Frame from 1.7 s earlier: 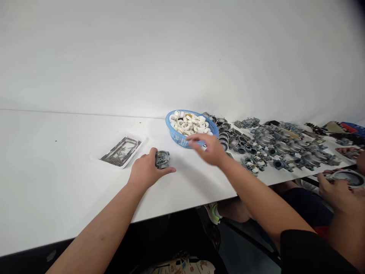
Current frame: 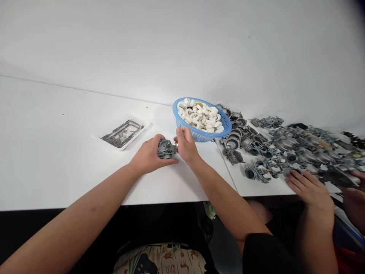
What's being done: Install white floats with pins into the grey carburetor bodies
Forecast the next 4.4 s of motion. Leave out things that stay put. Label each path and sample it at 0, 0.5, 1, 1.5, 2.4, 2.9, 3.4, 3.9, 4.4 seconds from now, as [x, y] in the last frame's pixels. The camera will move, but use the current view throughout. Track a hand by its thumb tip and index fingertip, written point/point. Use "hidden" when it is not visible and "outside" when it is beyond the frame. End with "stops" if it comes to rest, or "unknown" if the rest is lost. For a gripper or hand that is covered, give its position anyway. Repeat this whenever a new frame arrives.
white plastic float: [187, 124] [175, 139] [166, 144] [164, 143] hidden hidden [164, 138] stops
thin metal pin: hidden hidden hidden hidden hidden hidden [171, 135] [176, 139] [176, 142]
left hand: [177, 160]/[165, 144] [178, 161]/[165, 145] [178, 160]/[166, 144] [177, 159]/[169, 142] [176, 151]/[173, 137] [175, 150]/[169, 135] [176, 152]/[167, 135] [176, 154]/[167, 135] [176, 155]/[168, 137]
right hand: [178, 125]/[180, 133] [176, 130]/[173, 131] [170, 138]/[165, 140] [170, 142]/[170, 134] [134, 134]/[133, 131] [134, 128]/[130, 126] [177, 137]/[173, 137] [181, 138]/[176, 139] [178, 142]/[178, 141]

